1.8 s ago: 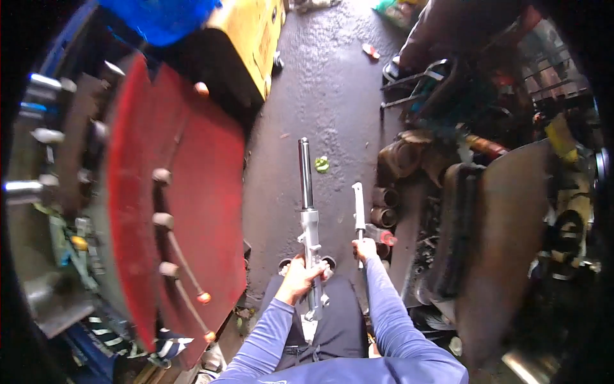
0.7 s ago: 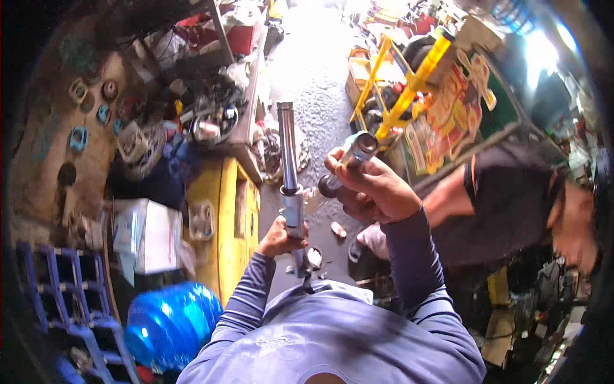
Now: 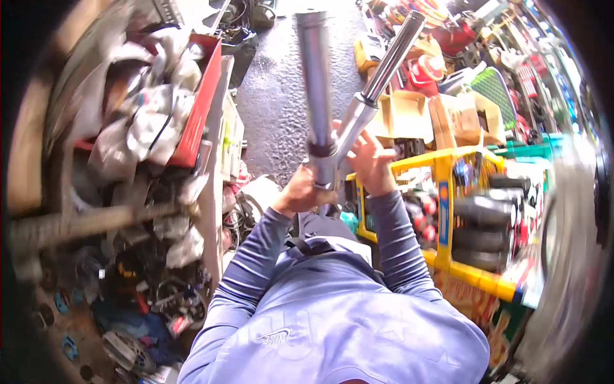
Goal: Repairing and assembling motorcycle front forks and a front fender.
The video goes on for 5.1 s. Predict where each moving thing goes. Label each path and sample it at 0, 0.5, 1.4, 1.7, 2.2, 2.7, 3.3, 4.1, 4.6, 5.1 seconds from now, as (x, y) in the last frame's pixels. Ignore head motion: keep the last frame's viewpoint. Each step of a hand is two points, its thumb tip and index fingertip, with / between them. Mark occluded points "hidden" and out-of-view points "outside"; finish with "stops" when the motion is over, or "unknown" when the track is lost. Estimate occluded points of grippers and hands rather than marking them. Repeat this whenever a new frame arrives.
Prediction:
silver fork leg with caliper brackets: (323, 158) (319, 14) outside outside outside outside outside outside outside outside
plain silver fork leg: (360, 110) outside outside outside outside outside outside outside outside outside
left hand: (337, 195)/(335, 182) (336, 3)/(336, 3) outside outside outside outside outside outside outside outside
right hand: (376, 141)/(355, 126) (374, 5)/(369, 5) outside outside outside outside outside outside outside outside

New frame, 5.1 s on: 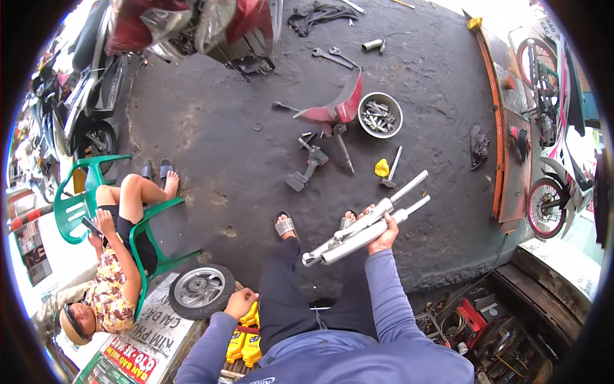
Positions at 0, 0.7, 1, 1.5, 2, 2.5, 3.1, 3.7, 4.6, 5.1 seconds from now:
silver fork leg with caliper brackets: (369, 217) (359, 177) (354, 183) (328, 180) (297, 187) stops
plain silver fork leg: (374, 230) (367, 183) (360, 189) (338, 179) (275, 190) (276, 190) stops
teal cordless impact wrench: (309, 167) (310, 157) (263, 168) (250, 186) stops
red front fender with steering stem: (336, 109) (336, 109) (336, 109) (336, 109) (336, 109) (336, 109) (336, 109) (336, 109) (330, 110) (341, 157)
left hand: (259, 300)/(255, 301) (311, 168)/(302, 156) (265, 176)/(256, 164) (315, 195)/(310, 185) (288, 202)/(277, 199) (285, 199)/(275, 198) (312, 171)/(321, 164) (322, 149)/(319, 146) (334, 125)/(329, 122) (339, 172)/(337, 165)
right hand: (388, 214)/(375, 205) (365, 179)/(364, 172) (357, 186)/(355, 179) (329, 183)/(328, 177) (289, 181)/(291, 181) (291, 184)/(299, 174) (337, 174)/(330, 157) (358, 152)/(361, 152) (352, 85)/(360, 79) (374, 149)/(386, 127)

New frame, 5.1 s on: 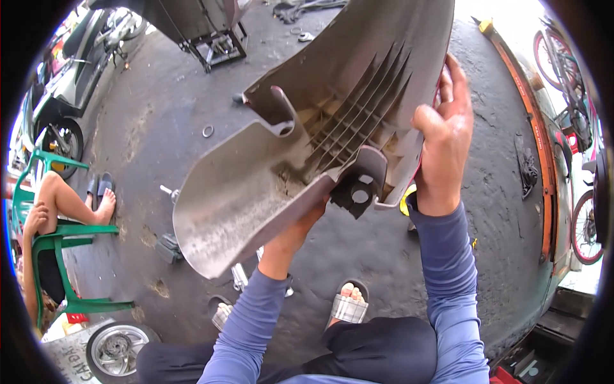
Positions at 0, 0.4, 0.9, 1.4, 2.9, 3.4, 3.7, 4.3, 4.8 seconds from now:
plain silver fork leg: (239, 275) (239, 275) (239, 275) (239, 275) (239, 275) (239, 275) (190, 223) (183, 272) (309, 326)
red front fender with steering stem: (326, 139) (345, 152) (350, 146) (320, 159) (372, 227) (344, 230) stops
left hand: (326, 198)/(321, 179) (305, 209)/(304, 190) (306, 222)/(306, 158) (293, 253)/(300, 191) (330, 254)/(335, 225) (259, 233)/(249, 233) (237, 226)/(229, 232) (236, 255)/(252, 252) (303, 209)/(310, 201)
right hand: (420, 106)/(438, 53) (430, 138)/(450, 87) (443, 128)/(437, 97) (437, 136)/(408, 111) (427, 257)/(424, 250) (393, 311)/(388, 313) (399, 359)/(390, 353) (237, 294)/(241, 293) (312, 345)/(321, 345)

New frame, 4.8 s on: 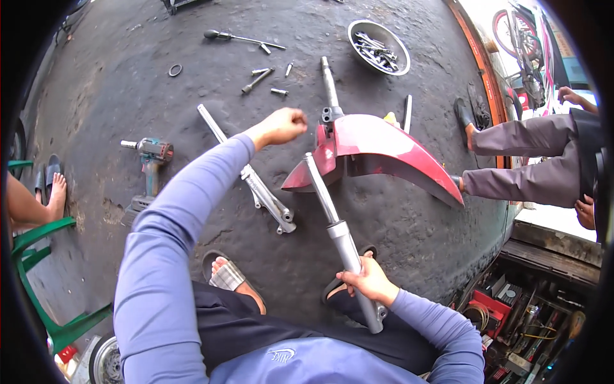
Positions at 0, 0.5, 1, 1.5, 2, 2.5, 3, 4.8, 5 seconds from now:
plain silver fork leg: (344, 245) (346, 220) (342, 211) (345, 206) (344, 193) (347, 192) (356, 191) (344, 170) (343, 172)
short steel bolt: (260, 71) (260, 71) (260, 71) (260, 71) (260, 71) (260, 71) (260, 71) (327, 110) (325, 108)
left hand: (298, 135)/(302, 127) (332, 125)/(342, 107) (335, 129)/(345, 108) (335, 128)/(343, 107) (333, 130)/(340, 108) (335, 128)/(343, 107) (299, 123)/(307, 109) (330, 119)/(338, 107) (330, 117)/(336, 107)
right hand: (339, 274)/(346, 273) (337, 253)/(344, 257) (337, 241)/(346, 247) (339, 235)/(349, 241) (341, 222)/(351, 227) (346, 220)/(353, 222) (334, 199)/(337, 208) (349, 167)/(343, 181) (348, 168)/(343, 181)

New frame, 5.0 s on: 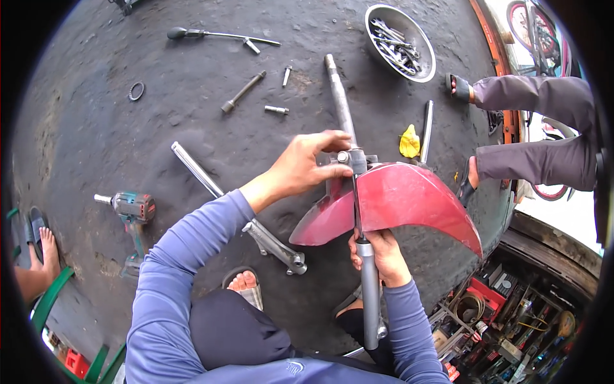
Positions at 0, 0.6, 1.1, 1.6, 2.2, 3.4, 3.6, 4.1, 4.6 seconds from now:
short steel bolt: (276, 109) (276, 109) (276, 109) (302, 129) (351, 171) (352, 176) (344, 163) (355, 169) (349, 165)
left hand: (347, 167)/(355, 149) (341, 170)/(352, 160) (346, 166)/(347, 145) (296, 110)/(300, 94) (346, 173)/(342, 160) (352, 161)/(340, 152) (333, 157)/(326, 150) (310, 155)/(322, 135) (148, 214)/(117, 205)
right hand: (367, 225)/(359, 235) (368, 224)/(359, 235) (372, 221)/(362, 232) (367, 221)/(359, 232) (364, 220)/(356, 231) (356, 211)/(348, 224) (360, 211)/(350, 223) (372, 209)/(363, 220) (371, 209)/(362, 222)

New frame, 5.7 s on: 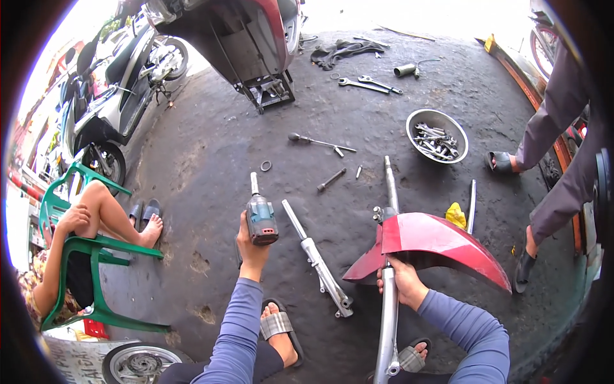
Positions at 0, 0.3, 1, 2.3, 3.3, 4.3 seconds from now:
plain silver fork leg: (390, 288) (390, 288) (390, 291) (396, 295) (406, 279) outside
red front fender with steering stem: (417, 240) (417, 240) (418, 240) (415, 249) (443, 210) (532, 312)
short steel bolt: (377, 210) (377, 210) (378, 210) (393, 227) (387, 198) hidden
short steel bolt: (377, 218) (377, 218) (379, 217) (393, 234) (385, 206) hidden
left hand: (270, 228)/(249, 210) (273, 229)/(256, 211) (267, 233)/(255, 212) (253, 138)/(249, 138) (250, 132)/(254, 125) outside
right hand: (390, 252)/(383, 267) (391, 252)/(384, 268) (392, 253)/(386, 268) (401, 287)/(406, 291) (384, 350)/(412, 339) unknown

